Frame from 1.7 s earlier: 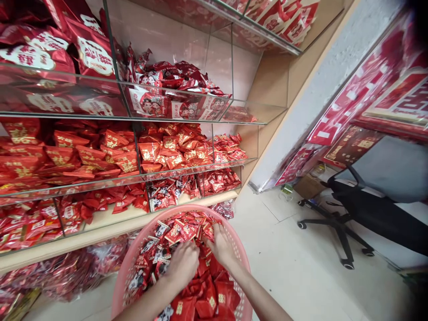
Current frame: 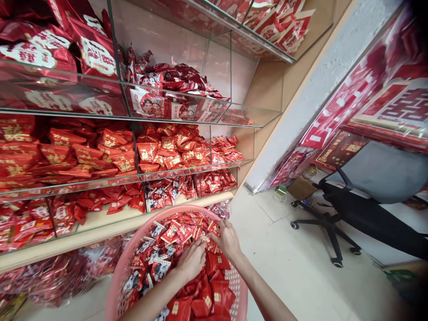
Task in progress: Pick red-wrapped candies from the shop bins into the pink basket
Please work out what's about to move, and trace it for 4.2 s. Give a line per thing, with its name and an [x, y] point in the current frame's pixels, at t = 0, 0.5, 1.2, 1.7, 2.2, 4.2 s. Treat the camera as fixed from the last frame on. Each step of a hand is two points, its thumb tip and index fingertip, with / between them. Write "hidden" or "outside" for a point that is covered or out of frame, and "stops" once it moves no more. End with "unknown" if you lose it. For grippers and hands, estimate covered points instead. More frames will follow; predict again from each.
left hand: [203, 253]/[208, 251] [201, 258]/[206, 250] [195, 260]/[196, 259] [198, 261]/[200, 258] [203, 263]/[205, 260] unknown
right hand: [213, 233]/[215, 224] [208, 241]/[204, 233] [214, 249]/[206, 240] [206, 244]/[200, 237] [213, 235]/[216, 229] [222, 148]/[226, 138]

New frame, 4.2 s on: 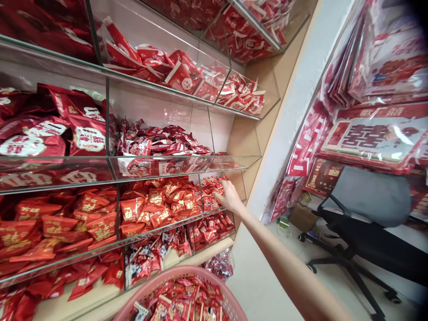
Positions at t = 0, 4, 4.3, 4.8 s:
handful of red-wrapped candies: hidden [220, 187] [222, 189] [231, 190]
right hand: [215, 193]/[218, 182] [215, 202]/[223, 186] [220, 195]/[224, 185] [228, 184]/[228, 183]

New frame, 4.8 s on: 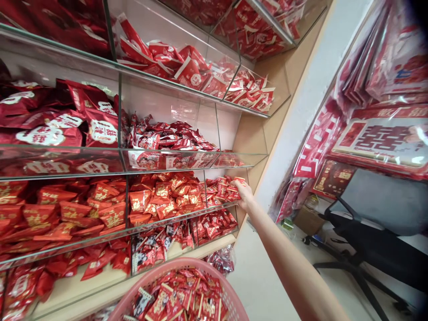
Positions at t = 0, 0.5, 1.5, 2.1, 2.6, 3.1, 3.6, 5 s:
handful of red-wrapped candies: [235, 187] outside outside outside outside outside outside hidden
right hand: [233, 182]/[232, 181] outside outside [230, 315]/[215, 320] outside outside/[223, 320] outside outside

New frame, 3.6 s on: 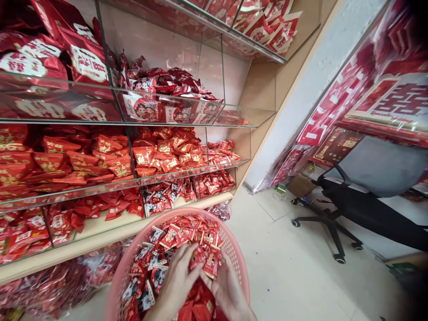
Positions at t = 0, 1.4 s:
left hand: [197, 261]/[198, 244] [184, 259]/[190, 236]

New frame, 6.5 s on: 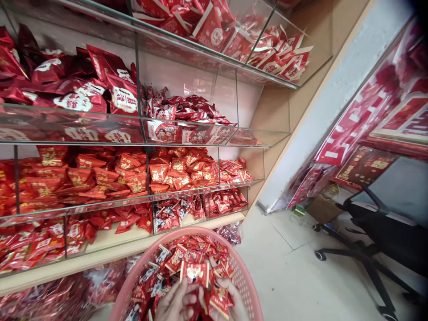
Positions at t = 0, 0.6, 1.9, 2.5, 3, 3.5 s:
handful of red-wrapped candies: [220, 299] [235, 296] [226, 293] [221, 297] [239, 295] [229, 296]
right hand: [218, 281]/[214, 262] [235, 282]/[233, 266] [228, 280]/[223, 270] [226, 277]/[218, 269] [244, 277]/[237, 271] [230, 273]/[221, 275]

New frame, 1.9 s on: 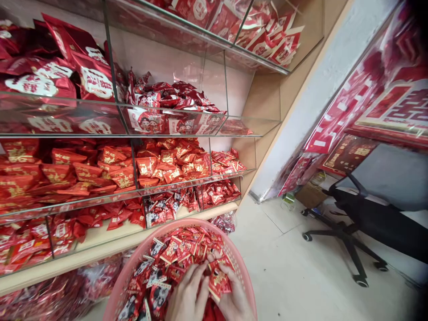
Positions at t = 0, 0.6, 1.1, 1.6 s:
handful of red-wrapped candies: [219, 279] [215, 283] [232, 280] [222, 281]
left hand: [204, 282]/[207, 267] [209, 294]/[211, 276] [182, 280]/[188, 264] [219, 303]/[224, 284]
right hand: [221, 267]/[216, 258] [219, 265]/[211, 258] [237, 263]/[230, 258] [223, 261]/[214, 263]

